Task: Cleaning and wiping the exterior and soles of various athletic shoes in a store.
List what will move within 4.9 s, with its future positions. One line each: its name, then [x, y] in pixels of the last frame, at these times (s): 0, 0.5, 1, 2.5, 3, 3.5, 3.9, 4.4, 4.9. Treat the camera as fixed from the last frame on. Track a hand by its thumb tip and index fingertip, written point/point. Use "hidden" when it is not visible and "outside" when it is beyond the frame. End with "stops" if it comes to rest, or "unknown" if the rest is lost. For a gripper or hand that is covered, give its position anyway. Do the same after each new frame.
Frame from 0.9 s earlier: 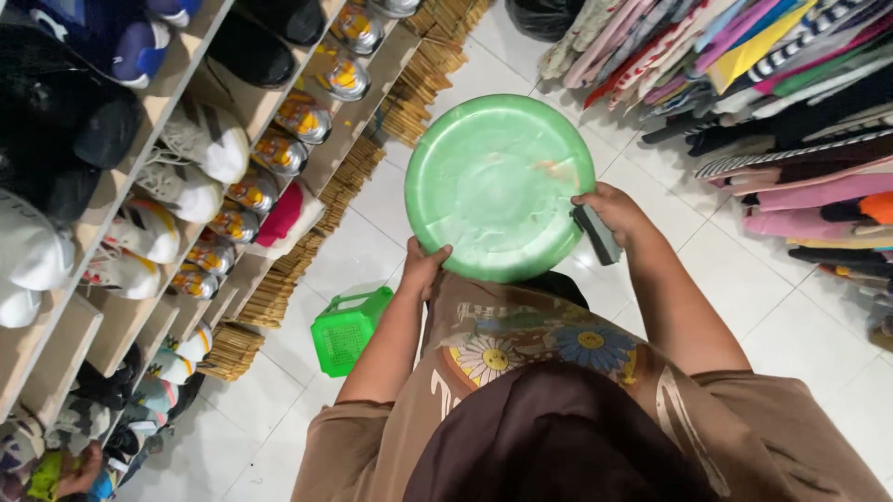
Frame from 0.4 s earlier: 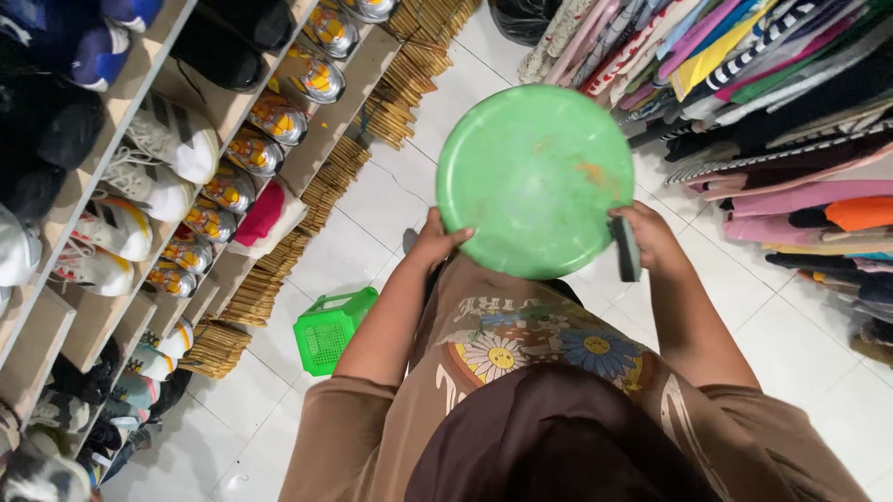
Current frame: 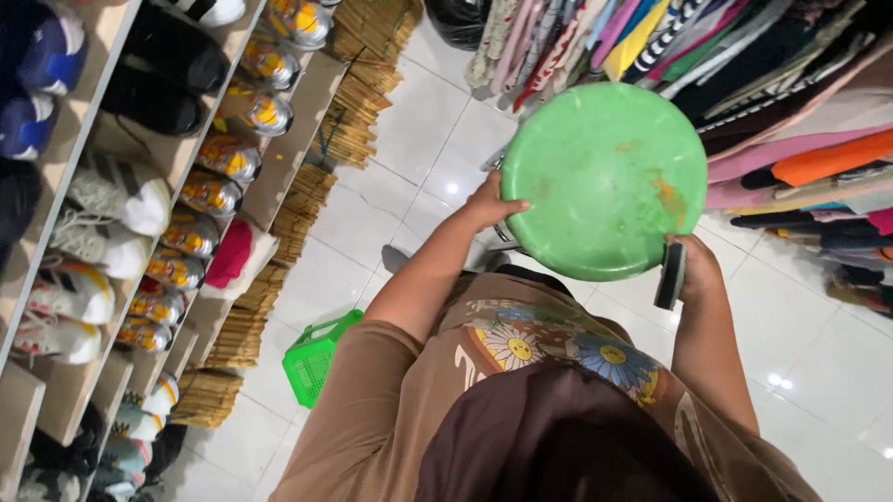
round green stool with metal legs: [603, 181] [635, 188] [649, 185] hidden hidden hidden outside stops
grey-green and black sponge: [670, 275] [688, 291] [734, 233] outside outside outside outside outside outside
left hand: [527, 206]/[509, 175] [558, 208]/[540, 175] [454, 229]/[438, 221] [367, 181]/[365, 192] [386, 195]/[381, 191] [319, 97]/[316, 101] outside outside outside
right hand: [672, 237]/[665, 236] [695, 251]/[691, 258] [720, 188]/[759, 195] outside outside outside outside outside outside

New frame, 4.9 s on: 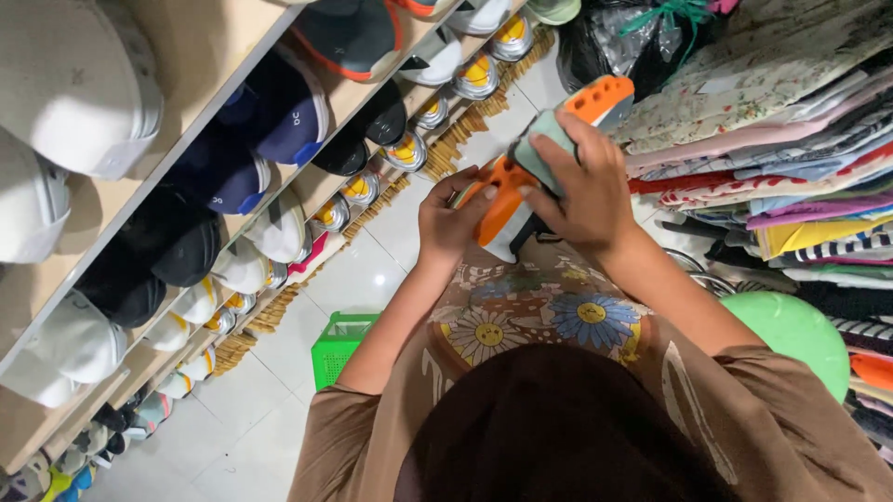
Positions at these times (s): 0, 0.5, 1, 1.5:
grey-green and black sponge: [544, 151] [628, 116] [681, 82] [712, 95]
grey sneaker with orange sole: [537, 174] [557, 183] [557, 160] [565, 154]
left hand: [489, 193]/[481, 186] [508, 197]/[501, 184] [481, 182]/[479, 184] [458, 157]/[483, 164]
right hand: [528, 192]/[539, 141] [613, 142]/[613, 111] [654, 105]/[673, 73] [666, 108]/[714, 56]

